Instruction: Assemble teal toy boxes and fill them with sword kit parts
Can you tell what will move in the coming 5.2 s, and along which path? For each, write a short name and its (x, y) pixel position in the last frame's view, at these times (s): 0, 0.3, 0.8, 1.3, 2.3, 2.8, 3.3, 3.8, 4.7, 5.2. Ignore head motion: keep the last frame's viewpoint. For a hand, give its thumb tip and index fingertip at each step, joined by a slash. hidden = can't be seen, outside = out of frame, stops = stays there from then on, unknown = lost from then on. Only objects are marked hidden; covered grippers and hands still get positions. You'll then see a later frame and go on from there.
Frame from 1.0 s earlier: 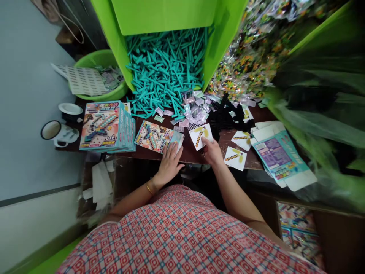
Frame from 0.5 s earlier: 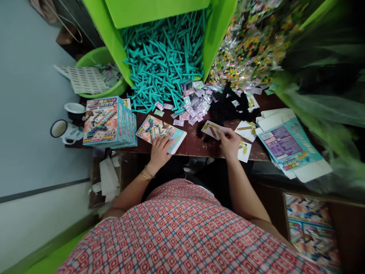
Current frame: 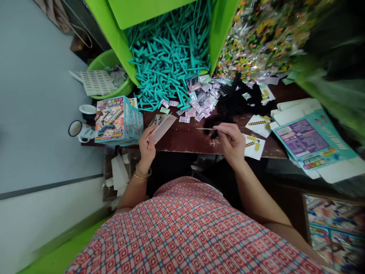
teal toy kit box: (161, 126) (159, 122) (162, 122) (165, 129) (165, 129) (165, 129) (165, 129) (165, 129) (168, 134) (182, 163)
white instruction card: (208, 129) (163, 136) hidden hidden hidden hidden hidden hidden hidden hidden
black sword-shaped pegboard: (213, 124) (213, 124) (213, 124) (216, 111) (205, 83) (158, 106) (157, 118) (177, 121) (210, 110) (162, 148)
clear bag of colorful beads: hidden hidden hidden hidden hidden (169, 122) (169, 131) (180, 134) (221, 112) (184, 142)
teal T-shaped plastic tool: hidden hidden hidden hidden hidden hidden (161, 114) (173, 124) (223, 123) (194, 145)
left hand: (154, 133)/(159, 127) (155, 133)/(160, 126) (165, 133)/(168, 126) (198, 123)/(201, 123) unknown
right hand: (216, 131)/(210, 128) (170, 136)/(161, 132) (181, 128)/(178, 118) (211, 116)/(205, 112) (209, 97)/(206, 91) (174, 107)/(169, 106) (172, 116)/(167, 111) (183, 125)/(192, 112) (222, 105)/(222, 100) (175, 141)/(168, 133)

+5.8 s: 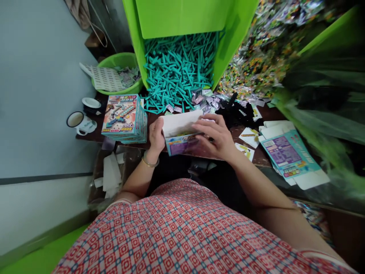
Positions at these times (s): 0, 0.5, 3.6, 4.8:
teal toy kit box: (182, 135) (183, 127) (118, 107) (118, 107)
black smartphone: hidden hidden (140, 154) (187, 160)
left hand: (162, 115)/(168, 122) (176, 120)/(175, 115) (135, 166)/(152, 150) (168, 150)/(199, 160)
right hand: (197, 135)/(190, 123) (195, 115)/(191, 111) (177, 166)/(171, 162) (193, 159)/(189, 143)

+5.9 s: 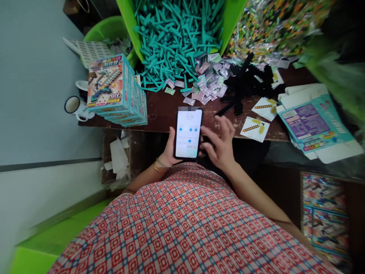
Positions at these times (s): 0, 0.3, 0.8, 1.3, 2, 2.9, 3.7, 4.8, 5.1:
black smartphone: (188, 133) (190, 134) (193, 133) (193, 133) (190, 133) (191, 135) (194, 137) stops
left hand: (171, 126)/(198, 128) (176, 128)/(200, 130) (180, 126)/(199, 125) (181, 126)/(199, 126) (178, 125)/(196, 123) (179, 128)/(201, 130) (184, 129)/(202, 128) (189, 132)/(202, 131) (184, 131)/(203, 132)
right hand: (202, 144)/(199, 131) (216, 132)/(214, 117) (190, 146)/(200, 121) (191, 142)/(196, 124) (192, 142)/(196, 122) (209, 139)/(206, 132) (207, 139)/(214, 119) (198, 136)/(196, 124) (210, 134)/(209, 121)

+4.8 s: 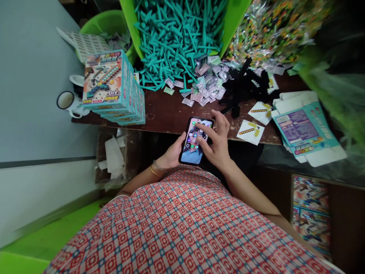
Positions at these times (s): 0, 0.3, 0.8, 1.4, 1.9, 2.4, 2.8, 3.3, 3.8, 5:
black smartphone: (196, 141) (193, 139) (191, 138) (191, 138) (190, 138) (191, 137) (184, 134) (185, 134) (185, 134) (191, 139)
left hand: (187, 133)/(200, 132) (183, 131)/(202, 133) (180, 130)/(199, 130) (179, 129)/(199, 131) (180, 130)/(198, 131) (179, 129)/(200, 131) (173, 127)/(191, 125) (174, 128)/(191, 125) (174, 127)/(192, 127) (179, 130)/(199, 133)
right hand: (197, 137)/(195, 125) (209, 135)/(208, 122) (214, 137)/(214, 123) (212, 139)/(211, 126) (211, 141)/(210, 129) unknown

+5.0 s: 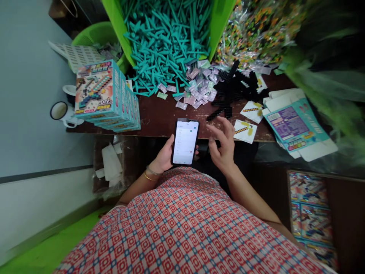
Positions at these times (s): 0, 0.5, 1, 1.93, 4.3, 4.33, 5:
black smartphone: (185, 142) (180, 144) (177, 138) hidden (206, 113) (204, 114) (185, 113)
left hand: (174, 134)/(193, 136) (175, 135)/(190, 135) (174, 130)/(183, 130) unknown
right hand: (211, 138)/(205, 126) (209, 143)/(202, 132) (204, 136)/(205, 121) (228, 130)/(231, 113) unknown

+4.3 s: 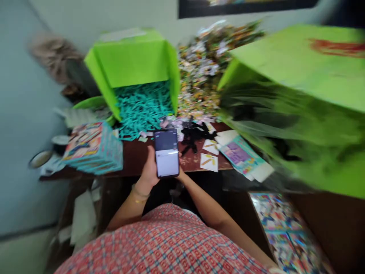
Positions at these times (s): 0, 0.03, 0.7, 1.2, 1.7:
black smartphone: (167, 153) (166, 154) (153, 154) (146, 166) (127, 189)
left hand: (152, 142)/(174, 146) (150, 142)/(172, 146) (148, 152)/(160, 150) (143, 179)/(150, 162) (119, 181)/(136, 190)

